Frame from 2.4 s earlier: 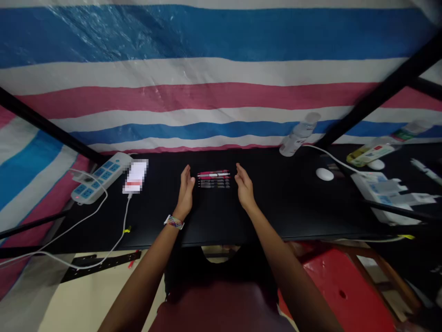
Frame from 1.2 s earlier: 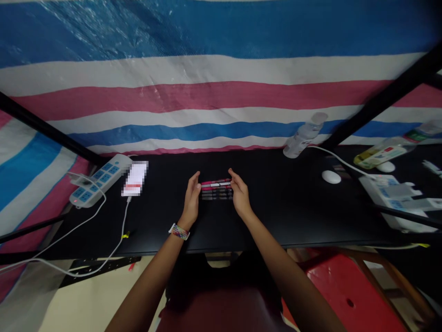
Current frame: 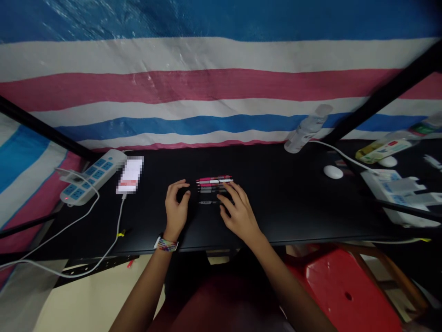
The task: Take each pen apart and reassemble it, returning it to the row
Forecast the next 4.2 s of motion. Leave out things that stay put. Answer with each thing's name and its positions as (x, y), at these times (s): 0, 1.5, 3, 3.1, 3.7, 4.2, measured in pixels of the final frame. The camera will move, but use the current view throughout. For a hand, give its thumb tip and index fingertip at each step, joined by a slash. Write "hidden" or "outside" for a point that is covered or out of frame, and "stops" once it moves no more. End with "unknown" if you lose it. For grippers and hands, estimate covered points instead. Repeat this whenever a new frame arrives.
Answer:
grey and black pen: (211, 203) (213, 153) (214, 163) (214, 164) (216, 168) (214, 170)
left hand: (189, 189)/(190, 187) (204, 157)/(199, 168) (208, 161)/(208, 159) (207, 160)/(207, 159) (205, 157)/(203, 161) (200, 153)/(197, 168)
right hand: (224, 205)/(215, 198) (223, 156)/(223, 157) (224, 159)/(226, 157) stops

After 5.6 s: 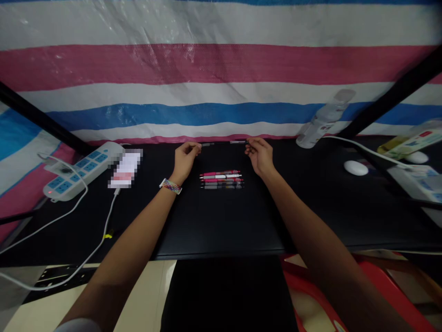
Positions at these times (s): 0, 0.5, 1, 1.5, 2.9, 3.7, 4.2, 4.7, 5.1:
grey and black pen: (236, 142) (235, 143) (235, 143) (225, 146) (220, 149) (222, 149) (222, 145) stops
left hand: (201, 144)/(199, 148) (201, 145)/(200, 147) (201, 145)/(200, 146) (203, 147)/(202, 146) (213, 152)/(207, 140) (211, 152)/(210, 148) stops
right hand: (247, 140)/(250, 141) (245, 141)/(246, 142) (245, 140)/(246, 142) (240, 143)/(241, 144) (233, 145)/(234, 146) (232, 145)/(235, 146) (240, 139)/(230, 140) (238, 140)/(233, 140) (239, 139)/(236, 139)

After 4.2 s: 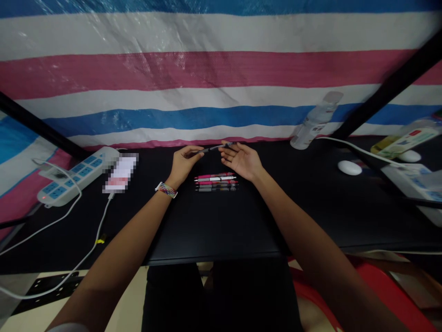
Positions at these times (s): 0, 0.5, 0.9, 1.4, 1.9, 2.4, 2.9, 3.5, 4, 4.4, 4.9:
grey and black pen: (215, 148) (216, 149) (214, 148) (214, 148) (214, 148) (215, 147) (213, 147) (215, 150) (216, 169) (217, 184) (214, 192)
left hand: (205, 154)/(203, 149) (205, 154)/(204, 149) (205, 153)/(204, 149) (206, 152)/(203, 148) (207, 153)/(204, 149) (205, 152)/(203, 148) (204, 152)/(202, 148) (205, 151)/(203, 151) (209, 161)/(207, 161) (209, 170)/(207, 171) (207, 167)/(207, 169)
right hand: (233, 141)/(224, 143) (231, 142)/(227, 143) (232, 142)/(229, 141) (234, 139)/(228, 141) (235, 140)/(231, 139) (232, 143)/(229, 141) (228, 147)/(228, 142) (233, 140)/(230, 144) (225, 158)/(226, 159) (226, 169)/(224, 170) (227, 169)/(223, 166)

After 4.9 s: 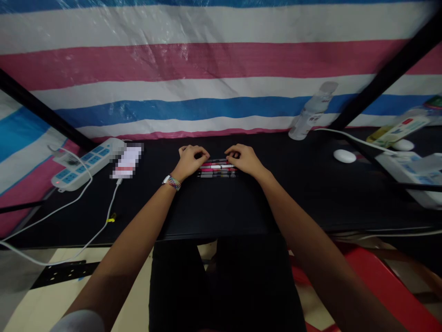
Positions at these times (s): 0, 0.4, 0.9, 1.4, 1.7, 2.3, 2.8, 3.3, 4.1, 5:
grey and black pen: (216, 175) (216, 175) (216, 175) (216, 175) (216, 175) (217, 178) (219, 142) stops
left hand: (208, 156)/(209, 158) (201, 145)/(203, 145) (206, 153)/(210, 154) (203, 153)/(205, 154) (201, 151)/(205, 155) (213, 158)/(215, 161) (210, 144)/(210, 144) (210, 145)/(209, 146) (209, 139)/(208, 150) (208, 142)/(204, 143)
right hand: (227, 157)/(224, 155) (226, 147)/(223, 145) (229, 155)/(224, 152) (222, 166)/(218, 170) (211, 191)/(208, 195) (221, 178)/(215, 180) (227, 138)/(227, 140) (225, 141)/(227, 140) (225, 143)/(229, 140) (229, 139)/(232, 138)

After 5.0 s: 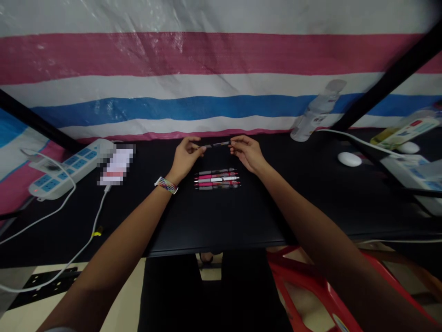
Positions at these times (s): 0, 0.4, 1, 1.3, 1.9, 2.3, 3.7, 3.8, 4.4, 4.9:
grey and black pen: (218, 145) (215, 145) (221, 139) (230, 137) (235, 136) (234, 137) (219, 140) (220, 140) (219, 139) (215, 141)
left hand: (206, 144)/(202, 145) (198, 138)/(195, 158) (203, 141)/(200, 150) (201, 143)/(199, 142) (197, 139)/(195, 143) (198, 140)/(196, 142) (204, 142)/(202, 151) (205, 146)/(202, 148) (204, 145)/(203, 141) (202, 152)/(203, 142)
right hand: (228, 142)/(232, 140) (227, 143)/(230, 141) (228, 140)/(232, 139) (235, 136)/(238, 136) (242, 134)/(245, 137) (243, 135)/(244, 137) (230, 136)/(232, 142) (230, 136)/(232, 141) (228, 137)/(229, 141) (227, 138)/(228, 142)

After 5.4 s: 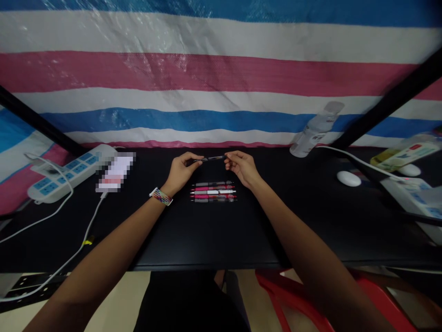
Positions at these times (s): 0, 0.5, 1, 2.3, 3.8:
right hand: (225, 152)/(226, 155) (222, 156)/(223, 154) (228, 152)/(222, 150) (237, 151)/(232, 147) (233, 154)/(231, 149)

